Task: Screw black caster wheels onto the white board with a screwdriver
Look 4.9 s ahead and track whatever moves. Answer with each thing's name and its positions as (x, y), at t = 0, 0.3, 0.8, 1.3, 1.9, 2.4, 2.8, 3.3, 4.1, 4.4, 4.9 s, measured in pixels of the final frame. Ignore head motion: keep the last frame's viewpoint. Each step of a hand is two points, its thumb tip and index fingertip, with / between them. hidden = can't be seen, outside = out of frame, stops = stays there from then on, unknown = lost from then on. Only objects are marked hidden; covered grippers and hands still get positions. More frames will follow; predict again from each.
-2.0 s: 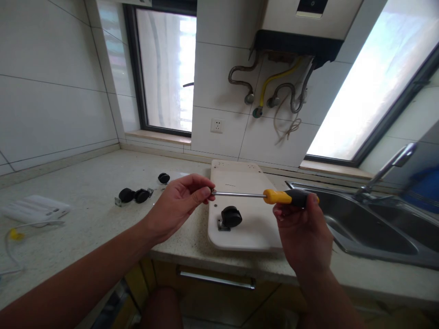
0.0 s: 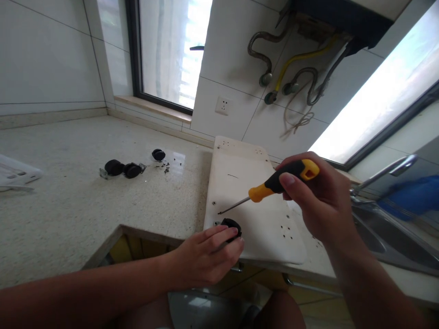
yellow and black screwdriver: (259, 193) (247, 197) (238, 200) (230, 211) (228, 220) (226, 224) (231, 219) (227, 212) (227, 210) (223, 216) (226, 218)
small dark screw: (220, 213) (214, 219) (211, 224) (210, 224) hidden hidden hidden hidden hidden hidden hidden
left hand: (232, 256)/(243, 249) (232, 264)/(243, 253) (233, 265)/(241, 255) (230, 264)/(239, 257) (230, 263)/(234, 260) (231, 264)/(235, 261) (231, 262)/(241, 256) (231, 263)/(240, 255) (231, 262)/(239, 258) (231, 262)/(240, 256) (232, 262)/(237, 259)
right hand: (279, 173)/(278, 173) (258, 180)/(263, 177) (245, 184)/(251, 181) (229, 207)/(250, 197) (228, 209)/(246, 203) (225, 223)/(226, 204) (230, 206)/(242, 200) (217, 201)/(225, 183) (221, 212)/(223, 193) (220, 201)/(227, 186) (227, 213)/(232, 198)

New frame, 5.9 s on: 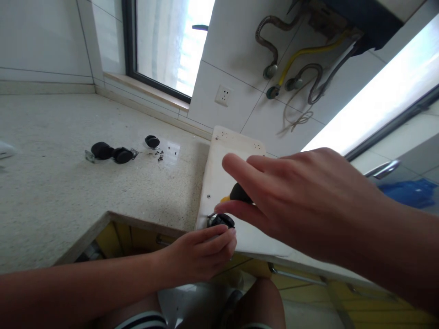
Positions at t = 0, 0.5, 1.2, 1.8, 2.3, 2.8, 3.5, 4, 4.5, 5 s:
yellow and black screwdriver: (226, 200) (227, 202) (229, 204) (229, 207) (224, 208) (223, 203) (224, 210) (224, 199) (223, 215) hidden

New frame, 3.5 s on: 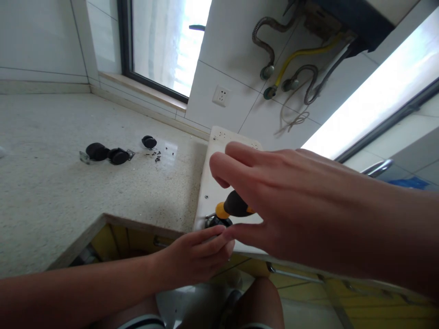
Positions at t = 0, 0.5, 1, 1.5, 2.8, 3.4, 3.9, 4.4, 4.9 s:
yellow and black screwdriver: (222, 210) (222, 199) (221, 215) hidden (223, 211) (223, 214) (221, 212) (232, 213) (221, 213)
right hand: (226, 212)/(223, 187) (230, 195)/(216, 175) (226, 218)/(228, 204) (234, 208)/(249, 210) (219, 217)/(254, 202) (230, 213)/(249, 206) (219, 214)/(242, 196) (253, 217)/(241, 204) (227, 221)/(232, 208)

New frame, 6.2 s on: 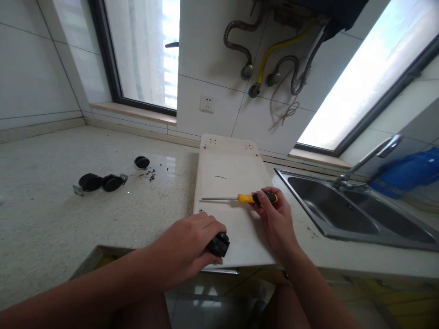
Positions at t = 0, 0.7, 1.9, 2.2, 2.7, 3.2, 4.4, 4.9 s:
yellow and black screwdriver: (245, 198) (247, 198) (246, 199) (248, 197) (293, 193) (286, 181) (281, 178) (281, 179)
white board: (232, 189) (232, 189) (232, 189) (232, 189) (236, 195) (226, 193) (220, 193) (220, 193)
black caster wheel: (218, 244) (216, 243) (214, 245) (213, 244) (202, 235) (166, 196) (157, 193) (157, 193)
black caster wheel: (112, 182) (112, 182) (112, 182) (112, 182) (112, 182) (112, 182) (229, 218) (234, 225)
left hand: (216, 255)/(224, 240) (214, 255)/(225, 236) (219, 264)/(226, 239) (219, 263)/(225, 239) (220, 232)/(217, 235) (190, 198)/(186, 195) (248, 229)/(239, 203) (256, 237)/(241, 217)
right hand: (259, 190)/(260, 189) (262, 190)/(262, 190) (263, 190)/(262, 189) (265, 190)/(265, 189) (321, 190)/(318, 187) (306, 182)/(298, 181) (296, 182)/(288, 180) (296, 182)/(288, 180)

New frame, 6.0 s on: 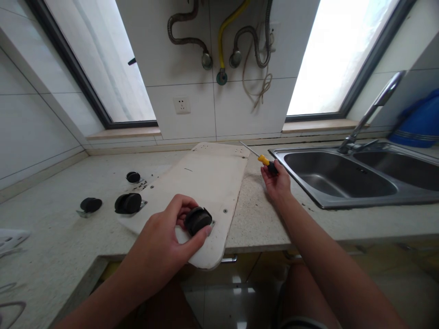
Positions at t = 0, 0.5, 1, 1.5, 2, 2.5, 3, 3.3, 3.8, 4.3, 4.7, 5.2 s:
yellow and black screwdriver: (263, 160) (264, 160) (264, 160) (267, 161) (270, 160) (280, 167) (247, 253) (250, 257) (251, 261) (252, 272) (263, 246) (265, 139)
small dark screw: hidden hidden hidden hidden hidden (110, 154) (147, 209) (155, 211) (150, 216) (165, 212) (197, 197) (187, 186)
left hand: (209, 226)/(196, 211) (211, 227)/(198, 213) (94, 162)/(97, 161) (132, 187)/(135, 187) (128, 188)/(133, 190) (102, 155)/(110, 150) (143, 201)/(149, 198) (156, 213)/(160, 206) (153, 213)/(159, 212) (169, 211)/(169, 211) (183, 215)/(188, 183) (197, 243)/(206, 210)
right hand: (278, 160)/(272, 160) (278, 160)/(272, 160) (278, 160)/(272, 160) (280, 160)/(275, 161) (282, 160)/(277, 160) (300, 166)/(291, 167) (287, 286)/(286, 260) (291, 294)/(288, 266) (289, 300)/(289, 271) (283, 316)/(295, 300) (295, 266)/(297, 255) (301, 84)/(305, 100)

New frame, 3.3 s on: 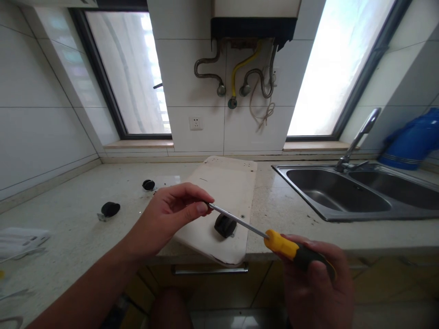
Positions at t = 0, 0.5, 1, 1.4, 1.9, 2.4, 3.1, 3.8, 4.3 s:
yellow and black screwdriver: (279, 244) (280, 247) (281, 257) (285, 241) (286, 156) (261, 160) (257, 160) (249, 167) (242, 172)
black caster wheel: (226, 225) (226, 225) (226, 225) (226, 225) (223, 224) (220, 240) (221, 233) (216, 220) (217, 222)
small dark screw: (209, 205) (211, 206) (213, 207) (225, 201) (224, 189) (243, 202) (240, 194) (237, 192) (235, 190)
left hand: (211, 205)/(210, 202) (214, 204)/(214, 204) (215, 207)/(216, 206) (220, 213)/(224, 187) (225, 241)/(229, 213) (214, 256)/(229, 227) (232, 261)/(233, 232) (211, 228)/(220, 209) (219, 228)/(223, 213)
right hand: (315, 262)/(309, 250) (315, 266)/(310, 254) (309, 285)/(317, 273) (313, 252)/(313, 247) (311, 126)/(314, 134) (265, 120)/(268, 136) (295, 116)/(265, 134) unknown

